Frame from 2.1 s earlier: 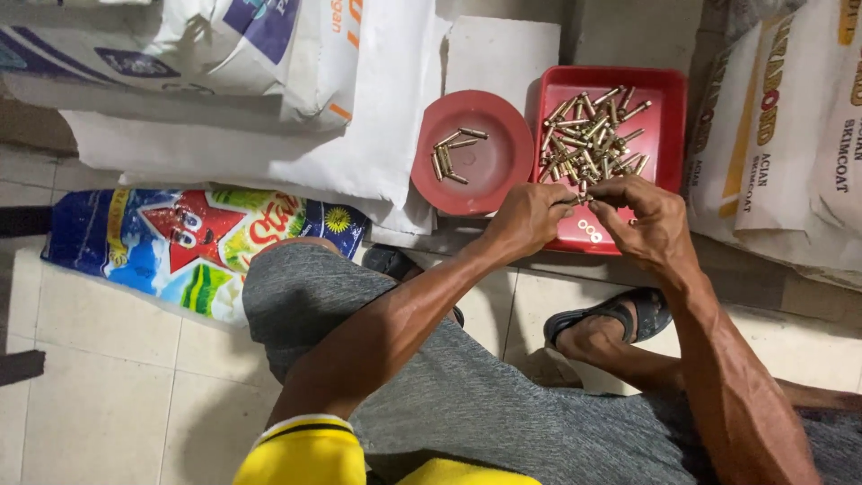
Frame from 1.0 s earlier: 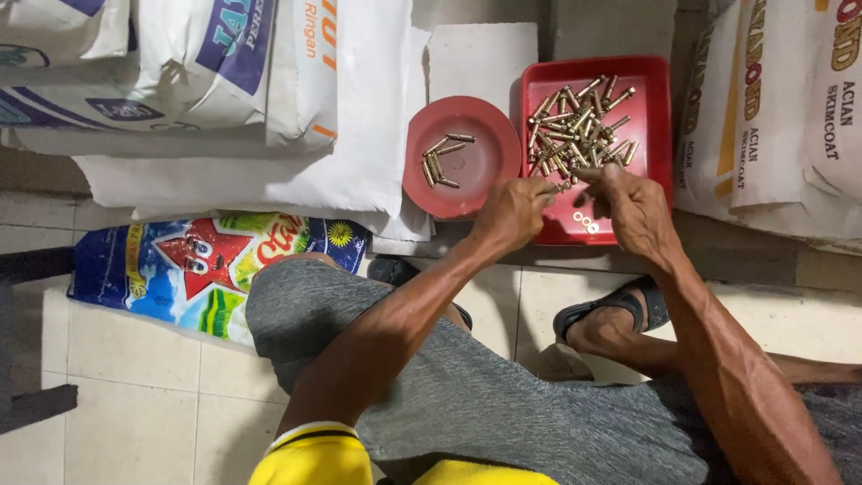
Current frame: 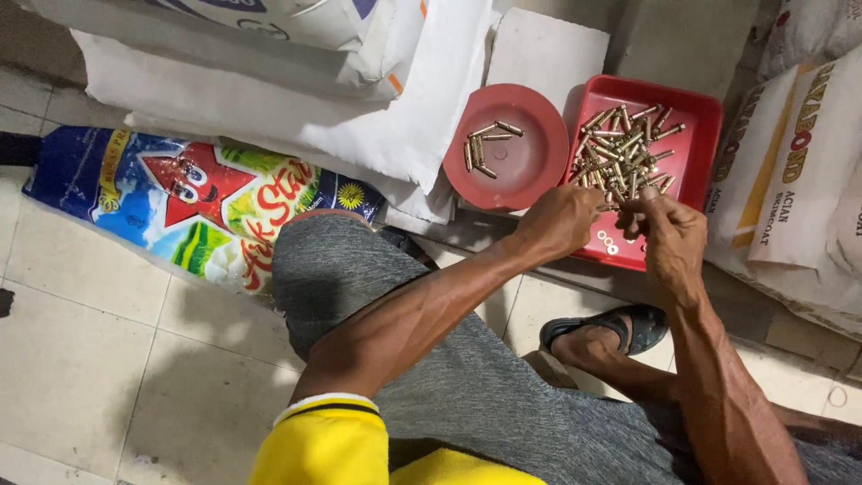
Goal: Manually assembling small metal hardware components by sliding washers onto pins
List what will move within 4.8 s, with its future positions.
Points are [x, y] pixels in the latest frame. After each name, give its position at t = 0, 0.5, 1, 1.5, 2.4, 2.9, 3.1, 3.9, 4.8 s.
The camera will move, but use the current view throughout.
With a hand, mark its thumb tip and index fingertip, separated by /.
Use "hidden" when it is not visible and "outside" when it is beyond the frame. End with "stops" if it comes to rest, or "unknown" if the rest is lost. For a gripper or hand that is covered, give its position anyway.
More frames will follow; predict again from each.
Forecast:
brass anchor pin: [610, 206] [650, 197] hidden hidden hidden hidden hidden hidden hidden
brass anchor pin: [509, 128] [509, 128] [509, 128] [531, 145] [570, 175] [578, 204] [579, 209] [575, 200] [581, 201]
small metal washer: hidden hidden hidden hidden hidden hidden [604, 220] [586, 200] [587, 201]
left hand: [592, 218]/[593, 219] [586, 217]/[589, 217] [626, 121]/[609, 77] [543, 51]/[544, 26] [578, 188]/[577, 180] [576, 211]/[581, 210] [585, 218]/[581, 215] [573, 210]/[575, 204] [579, 212]/[583, 210]
right hand: [643, 186]/[626, 201] [660, 196]/[631, 221] [666, 184]/[682, 175] [533, 135]/[529, 129] [612, 245]/[612, 230] [595, 253]/[606, 236] [602, 219]/[606, 215] [591, 213]/[591, 199] [617, 205]/[621, 190]

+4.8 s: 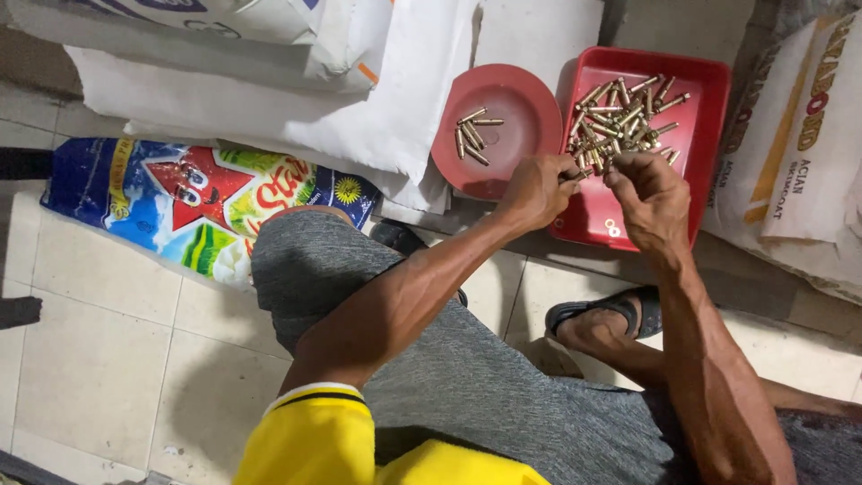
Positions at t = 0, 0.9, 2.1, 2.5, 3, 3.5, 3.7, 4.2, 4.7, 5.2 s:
brass anchor pin: [488, 121] [488, 121] hidden hidden [589, 174] [567, 169] [564, 165] [576, 175] [586, 180] [589, 179]
left hand: [574, 185]/[578, 183] [582, 188]/[578, 194] [543, 18]/outside [555, 56]/[554, 41] [569, 179]/[577, 185] [563, 181]/[566, 177] [565, 181]/[562, 169] [574, 188]/[575, 180] [579, 189]/[585, 182] [582, 185]/[586, 182]
right hand: [612, 176]/[617, 160] [633, 163]/[611, 201] [543, 132]/[543, 133] [532, 131]/[532, 130] [595, 180]/[595, 170] [572, 219]/[567, 210] [564, 225]/[561, 221] [600, 177]/[615, 172] [600, 177]/[599, 166] [602, 177]/[599, 170]

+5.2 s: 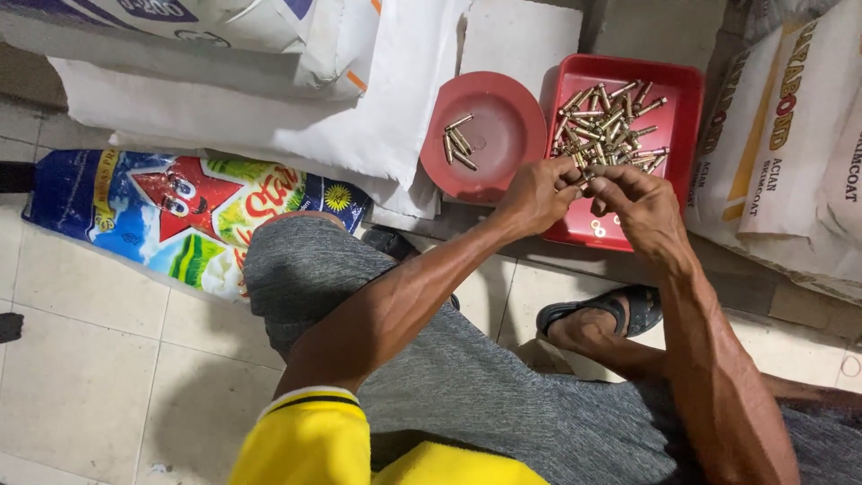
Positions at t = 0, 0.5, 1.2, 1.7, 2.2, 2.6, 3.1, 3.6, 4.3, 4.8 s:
brass anchor pin: [579, 183] [572, 178] [603, 185] [683, 160] [659, 185] [634, 213] [645, 228] [630, 202] [612, 185] [603, 195]
small hex nut: hidden hidden [617, 180] [694, 161] [670, 184] [645, 213] [654, 228] [639, 210] [621, 187] [614, 194]
left hand: [573, 191]/[576, 187] [580, 190]/[574, 188] [595, 197]/[597, 194] [670, 172]/[671, 174] [648, 195]/[653, 198] [623, 218]/[625, 219] [637, 240]/[632, 236] [614, 209]/[608, 219] [608, 190]/[606, 195] [598, 204]/[608, 184]
right hand: [591, 182]/[589, 176] [642, 222]/[651, 220] [615, 188]/[625, 185] [705, 170]/[710, 158] [681, 183]/[677, 186] [650, 222]/[653, 225] [663, 243]/[664, 234] [643, 200]/[649, 235] [709, 156]/[635, 204] [622, 195]/[617, 199]

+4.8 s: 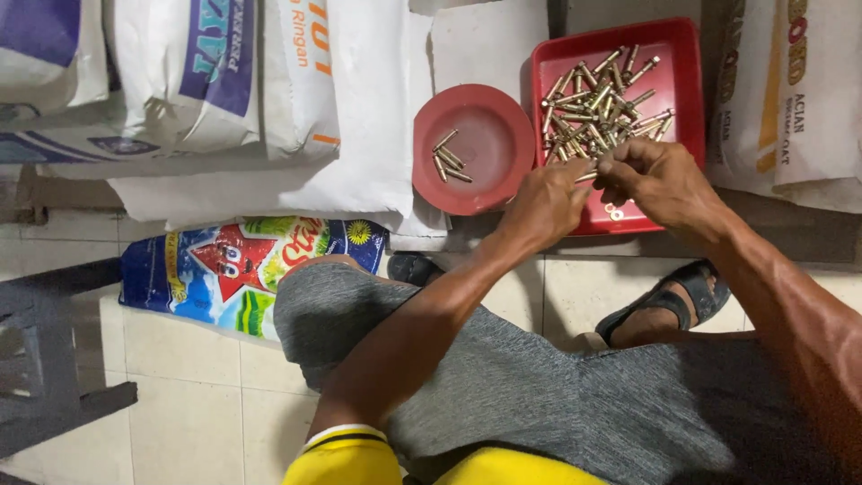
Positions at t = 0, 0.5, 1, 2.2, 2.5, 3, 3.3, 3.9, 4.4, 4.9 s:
brass anchor pin: [458, 175] hidden hidden [578, 169] [580, 179] [584, 180] [581, 177] [593, 172] [605, 170] [594, 173]
small metal washer: hidden hidden [575, 203] [607, 183] [613, 179] [578, 186] [572, 183] [585, 177] hidden hidden
small hex nut: hidden hidden hidden hidden hidden hidden hidden hidden [623, 166] [604, 170]
left hand: [585, 185]/[593, 161] [528, 69]/[528, 38] [480, 96]/[483, 88] [580, 178]/[571, 170] [575, 192]/[574, 183] [583, 195]/[588, 185] [580, 187]/[587, 177] [594, 180]/[595, 171] [586, 183]/[592, 176] [582, 183]/[587, 174]
right hand: [604, 171]/[601, 176] [534, 178]/[525, 172] [488, 189]/[485, 168] [643, 189]/[630, 180] [618, 196]/[625, 182] [587, 184]/[596, 170] [587, 179]/[600, 161] [665, 187]/[661, 194] [624, 171]/[625, 162] [615, 175]/[606, 163]

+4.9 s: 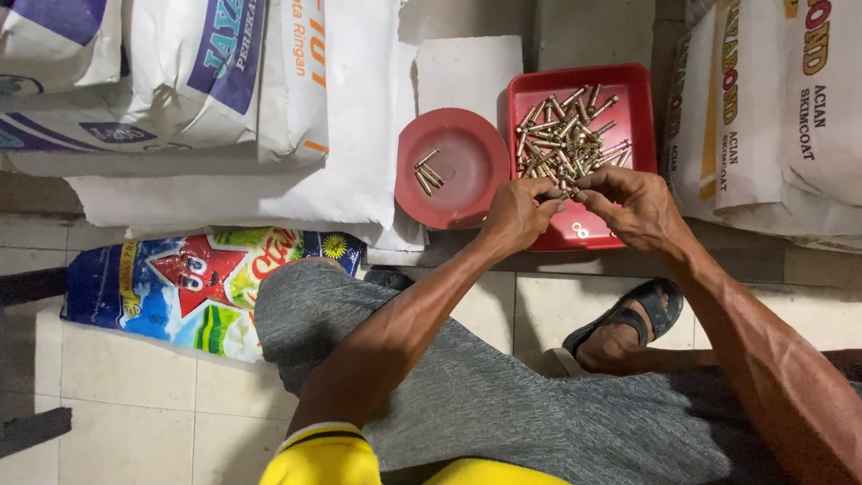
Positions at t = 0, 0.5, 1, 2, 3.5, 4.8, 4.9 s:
brass anchor pin: [427, 158] [427, 158] [427, 158] [427, 158] [503, 153] [563, 199] [563, 199]
left hand: [555, 205]/[559, 196] [557, 210]/[560, 212] [563, 211]/[566, 210] [563, 212]/[571, 196] [521, 148]/[516, 156] [558, 209]/[557, 202] [563, 215]/[561, 207]
right hand: [585, 197]/[577, 186] [580, 193]/[582, 208] [612, 154]/[591, 204] [569, 190]/[572, 184] [520, 163]/[522, 157] [585, 196]/[592, 194] [574, 200]/[585, 190]

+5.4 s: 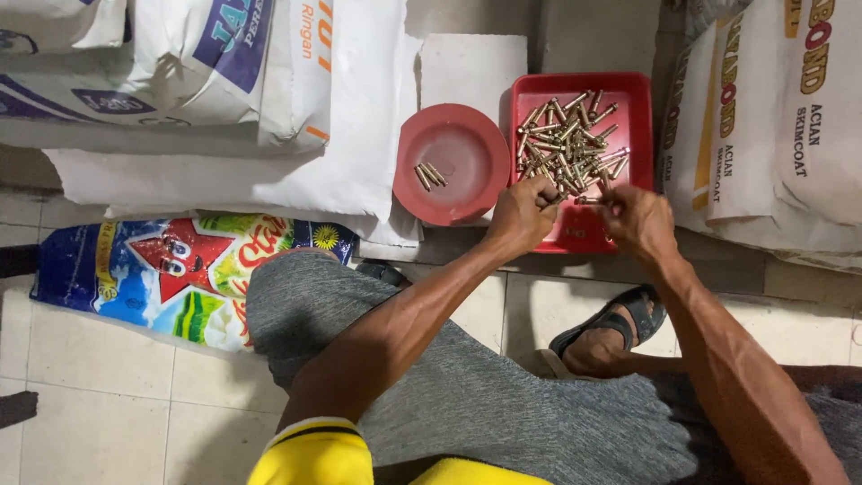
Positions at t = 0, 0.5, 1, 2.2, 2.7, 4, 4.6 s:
brass anchor pin: [556, 198] [567, 199] [563, 204] [553, 190] [582, 183] hidden hidden
brass anchor pin: [436, 174] [436, 174] [436, 174] [436, 174] [436, 174] [557, 136] [549, 169]
small hex nut: [602, 199] [586, 198] [571, 203] hidden hidden hidden hidden
left hand: [556, 209]/[558, 202] [556, 214]/[564, 208] [555, 212]/[559, 210] [552, 198]/[558, 196] [569, 197]/[573, 162] [550, 139]/[551, 144] [551, 185]/[541, 170]
right hand: [598, 210]/[599, 202] [592, 203]/[593, 192] [571, 207]/[573, 195] [612, 168]/[581, 206] [588, 180]/[595, 174] [551, 156]/[554, 150] [640, 216]/[639, 210]

